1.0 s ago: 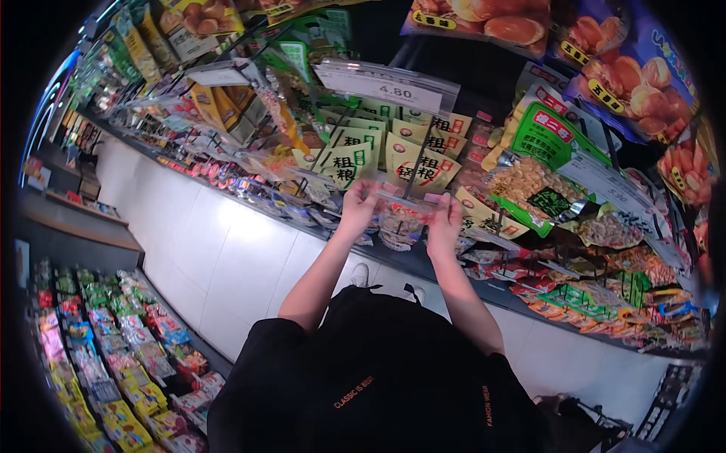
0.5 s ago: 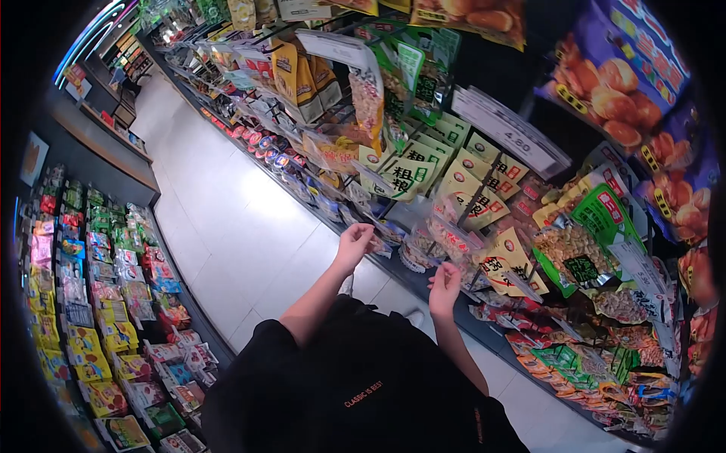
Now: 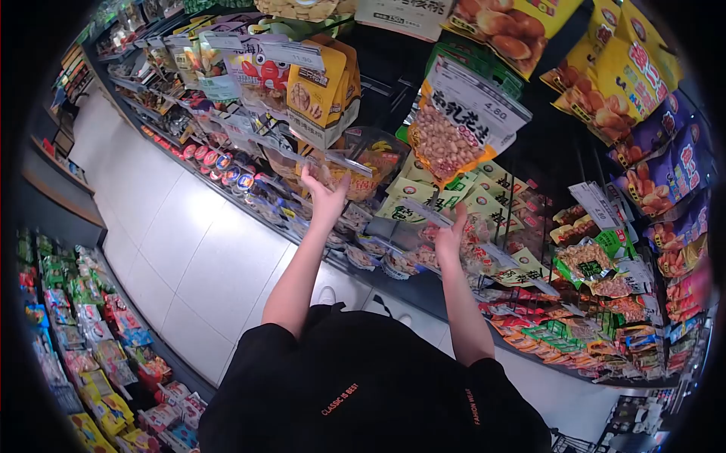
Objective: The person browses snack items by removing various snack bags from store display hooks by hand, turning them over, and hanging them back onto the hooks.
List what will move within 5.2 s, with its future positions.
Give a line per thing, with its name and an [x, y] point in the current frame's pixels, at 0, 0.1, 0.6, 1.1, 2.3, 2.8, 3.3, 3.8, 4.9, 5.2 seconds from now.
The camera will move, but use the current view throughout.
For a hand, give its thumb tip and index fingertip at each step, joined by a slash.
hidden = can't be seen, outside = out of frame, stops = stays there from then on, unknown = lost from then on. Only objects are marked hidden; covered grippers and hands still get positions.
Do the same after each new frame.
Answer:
pale green snack bag: [408, 206] [408, 206] [422, 217] [420, 252] [417, 271] [414, 270] [356, 225] [355, 198] [356, 175] [356, 177]
clear bag of yellow snacks: [352, 178] [352, 178] [350, 188] [352, 205] [410, 231] [411, 222] hidden hidden [411, 209] [411, 209]
left hand: [344, 176]/[308, 164] [341, 170]/[307, 157] [330, 173]/[326, 180] [318, 177]/[319, 190] [397, 189]/[391, 196] [393, 185]/[388, 192] [319, 190]/[335, 194] [334, 171]/[331, 172] [355, 194]/[344, 184] [327, 213]/[327, 214]
right hand: [441, 213]/[455, 204] [452, 203]/[461, 199] [460, 219]/[449, 219] [461, 244]/[448, 246] [464, 257]/[452, 264] [460, 256]/[447, 261] [402, 222]/[383, 220] [386, 191]/[372, 189] [385, 180]/[380, 177] [371, 210]/[390, 191]

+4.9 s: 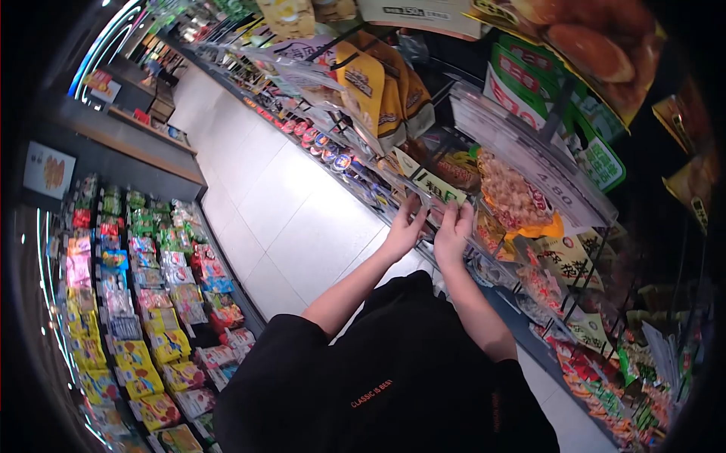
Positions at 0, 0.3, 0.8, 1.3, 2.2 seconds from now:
left hand: [424, 210]/[416, 195] [394, 224]/[397, 222] [353, 206]/[355, 216] [288, 198]/[286, 209] [296, 139]/[290, 125]
right hand: [454, 203]/[451, 196] [435, 233]/[460, 214] [385, 240]/[389, 228] [370, 193]/[401, 185] [372, 161]/[388, 147]

